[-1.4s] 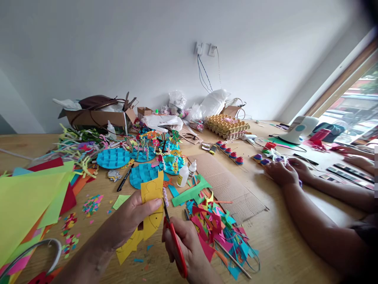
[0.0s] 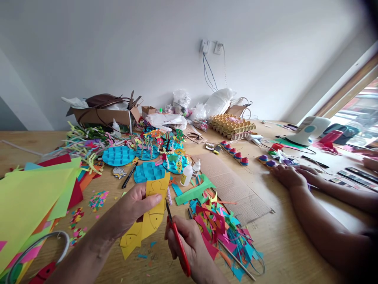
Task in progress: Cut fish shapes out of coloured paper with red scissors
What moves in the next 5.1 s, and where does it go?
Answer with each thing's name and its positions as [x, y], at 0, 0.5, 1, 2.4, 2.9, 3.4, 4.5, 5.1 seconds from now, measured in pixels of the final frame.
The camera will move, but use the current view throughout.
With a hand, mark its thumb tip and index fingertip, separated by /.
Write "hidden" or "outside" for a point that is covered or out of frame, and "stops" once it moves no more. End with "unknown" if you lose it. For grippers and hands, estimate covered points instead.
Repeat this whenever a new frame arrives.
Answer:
yellow paper piece with one fish outline: [155, 202] [161, 206] [162, 206] [163, 209] hidden hidden [156, 210] [148, 207]

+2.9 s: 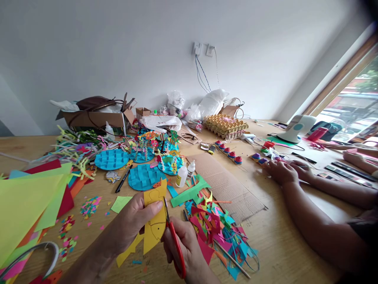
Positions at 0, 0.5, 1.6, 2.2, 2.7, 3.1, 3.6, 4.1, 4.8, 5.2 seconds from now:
red-handled scissors: [171, 227] [171, 227] [170, 231] [168, 230] [169, 217] [164, 225] [166, 226] stops
yellow paper piece with one fish outline: hidden hidden [149, 214] [140, 211] [147, 190] [139, 192] [141, 192] [143, 193] stops
right hand: [163, 225]/[165, 248] [162, 226]/[166, 248] [161, 232]/[170, 251] [161, 231]/[172, 247] [164, 212]/[159, 238] [155, 221]/[158, 242] [155, 225]/[161, 246] [158, 221]/[161, 244] [159, 223]/[162, 243] [159, 227]/[165, 246]

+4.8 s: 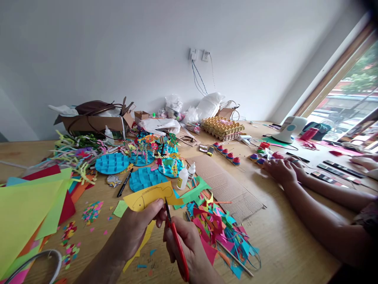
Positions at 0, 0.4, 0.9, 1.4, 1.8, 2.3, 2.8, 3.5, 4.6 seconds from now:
red-handled scissors: [173, 226] [172, 226] [171, 228] [175, 227] [173, 228] [179, 231] [179, 230] [179, 233] [180, 235]
yellow paper piece with one fish outline: [149, 196] [149, 197] [146, 203] [153, 213] [155, 213] [163, 216] [163, 214] [165, 218] [165, 222]
left hand: [165, 199]/[167, 207] [165, 200]/[165, 209] [146, 190]/[151, 190] [158, 206]/[162, 199] [165, 203]/[163, 203] [170, 202]/[169, 201] [170, 200]/[168, 199] [170, 199]/[166, 203] [172, 203]/[167, 209]
right hand: [165, 225]/[168, 245] [164, 229]/[171, 248] [165, 227]/[175, 245] [168, 225]/[168, 246] [172, 225]/[168, 255] [171, 224]/[168, 249] [172, 223]/[166, 247] [170, 221]/[169, 246] [170, 224]/[169, 248]

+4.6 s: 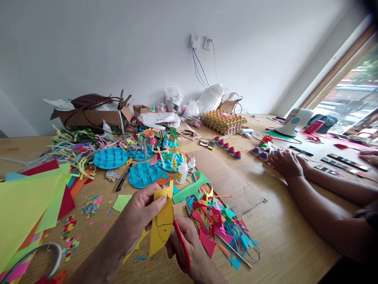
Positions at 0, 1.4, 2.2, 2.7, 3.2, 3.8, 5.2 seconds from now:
red-handled scissors: [178, 230] [182, 239] [183, 241] [183, 241] [181, 239] [181, 236] [175, 225]
yellow paper piece with one fish outline: [162, 217] [169, 216] [170, 218] [170, 218] [168, 218] [167, 220] [160, 219]
right hand: [167, 219]/[167, 242] [170, 223]/[155, 239] [166, 222]/[155, 238] [167, 221]/[154, 235] [168, 221]/[153, 235] [167, 221]/[155, 238] [168, 219]/[171, 243]

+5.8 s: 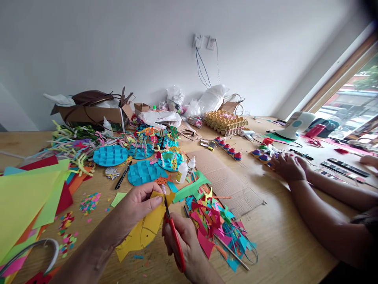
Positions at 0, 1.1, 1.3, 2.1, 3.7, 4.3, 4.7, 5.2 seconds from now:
yellow paper piece with one fish outline: [154, 218] [151, 218] [151, 218] [140, 218] [148, 200] stops
left hand: [166, 196]/[162, 202] [167, 197]/[163, 202] [166, 197]/[161, 202] [158, 201]/[154, 205] [168, 195]/[164, 212] [168, 197]/[166, 202] [167, 195]/[161, 210] [167, 196]/[163, 210]
right hand: [163, 221]/[168, 242] [166, 221]/[169, 242] [165, 221]/[170, 241] [159, 225]/[170, 244] [169, 216]/[165, 235] [171, 215]/[166, 235] stops

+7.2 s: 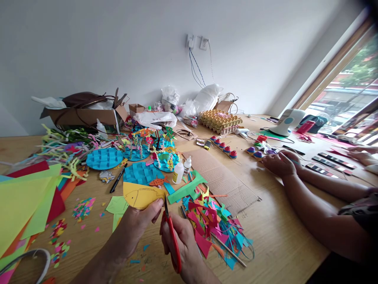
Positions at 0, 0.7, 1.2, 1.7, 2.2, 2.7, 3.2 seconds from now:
yellow paper piece with one fish outline: [142, 196] [144, 195] [143, 194] [142, 190] [146, 187] stops
left hand: [160, 198]/[155, 210] [162, 199]/[157, 214] [160, 199]/[155, 215] [159, 199]/[152, 212] [159, 200]/[153, 212] [158, 201]/[150, 215] [156, 201]/[146, 215]
right hand: [164, 220]/[161, 238] [163, 221]/[163, 242] [165, 221]/[165, 239] [161, 223]/[166, 243] stops

